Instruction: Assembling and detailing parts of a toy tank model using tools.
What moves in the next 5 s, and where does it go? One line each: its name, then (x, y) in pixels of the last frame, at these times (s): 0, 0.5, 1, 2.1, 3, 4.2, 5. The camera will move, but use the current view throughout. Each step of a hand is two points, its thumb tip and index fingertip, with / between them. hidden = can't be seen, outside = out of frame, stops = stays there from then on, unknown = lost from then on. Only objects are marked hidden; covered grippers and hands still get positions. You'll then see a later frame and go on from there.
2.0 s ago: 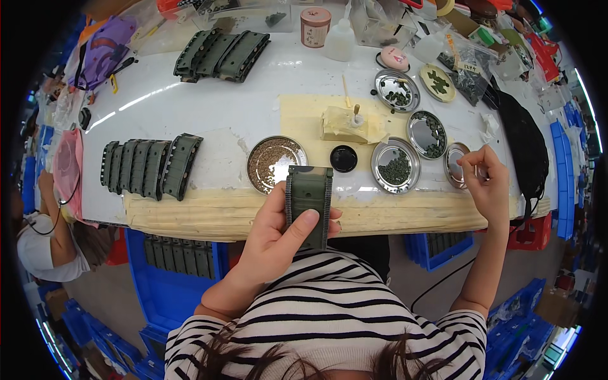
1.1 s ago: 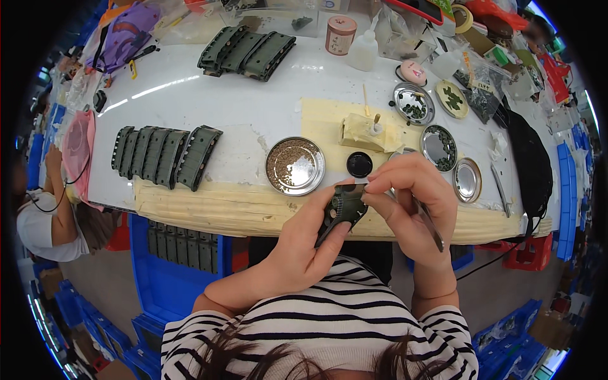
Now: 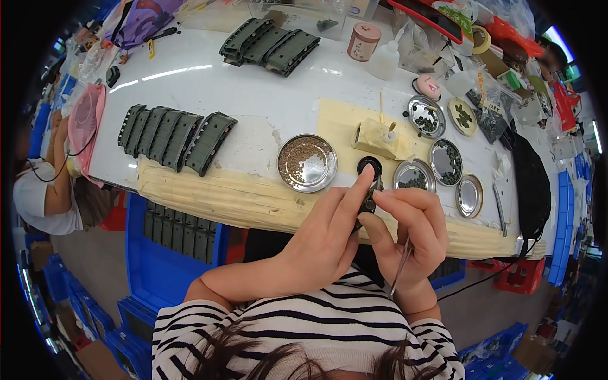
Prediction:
green toy tank hull: (369, 199) (366, 203) (352, 204) (338, 200) (334, 202) (339, 211) (347, 193)
metal tweezers: (401, 266) (391, 264) (446, 251) (381, 260) (407, 147) (460, 185) (475, 218)
thin glue applicator pin: (392, 127) (392, 127) (392, 127) (392, 127) (391, 125) (393, 156) (415, 151)
left hand: (349, 231)/(368, 168) (351, 231)/(367, 170) (350, 224)/(360, 178) (337, 216)/(348, 184) (323, 165)/(360, 171) (333, 168)/(375, 176) (346, 202)/(350, 172)
right hand: (362, 220)/(381, 194) (358, 219)/(378, 194) (404, 203)/(422, 193) (369, 207)/(374, 185) (407, 138)/(403, 123) (412, 151)/(405, 149) (431, 148)/(431, 145)

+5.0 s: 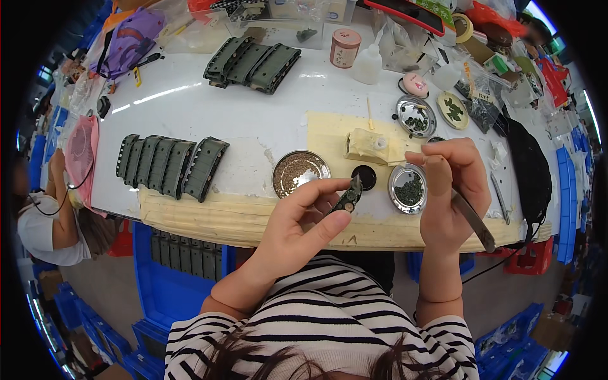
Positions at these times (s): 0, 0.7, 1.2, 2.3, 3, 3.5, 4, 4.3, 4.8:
green toy tank hull: (346, 201) (339, 210) (340, 208) (243, 201) (220, 162) (219, 169) stops
green toy tank hull: (226, 60) (226, 60) (226, 60) (226, 60) (226, 60) (229, 57) (310, 199) (333, 244) (309, 241)
metal tweezers: (471, 218) (448, 206) (463, 184) (456, 195) (463, 216) (469, 229) (398, 252) (399, 282) (485, 145)
thin glue applicator pin: (404, 160) (384, 180) (402, 155) (381, 136) stops
left hand: (343, 215)/(344, 183) (352, 221)/(350, 186) (347, 221)/(348, 187) (277, 218)/(235, 169) (231, 156)/(209, 148) (233, 58)/(211, 55) (291, 218)/(267, 180) (336, 287)/(325, 196) (290, 275)/(328, 213)
right hand: (421, 153)/(421, 150) (399, 171)/(393, 168) (419, 146)/(412, 144) (426, 156)/(427, 150) (435, 175)/(432, 171) (441, 190)/(437, 186) (355, 246)/(373, 184) (342, 271)/(356, 208) (436, 130)/(449, 105)

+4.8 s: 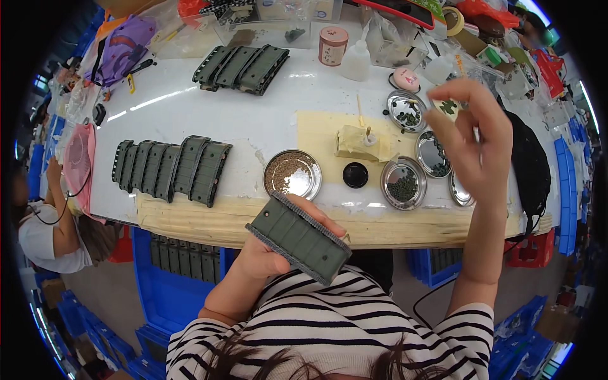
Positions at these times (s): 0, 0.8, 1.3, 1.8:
green toy tank hull: (298, 238) (283, 223) (285, 221) (290, 220)
metal tweezers: (478, 136) hidden hidden (541, 141)
left hand: (281, 273)/(319, 210) (249, 256)/(304, 204) (251, 255)/(305, 200) (253, 254)/(311, 203)
right hand: (426, 122)/(438, 97) (384, 17)/(396, 1) outside (518, 99)/(488, 112)

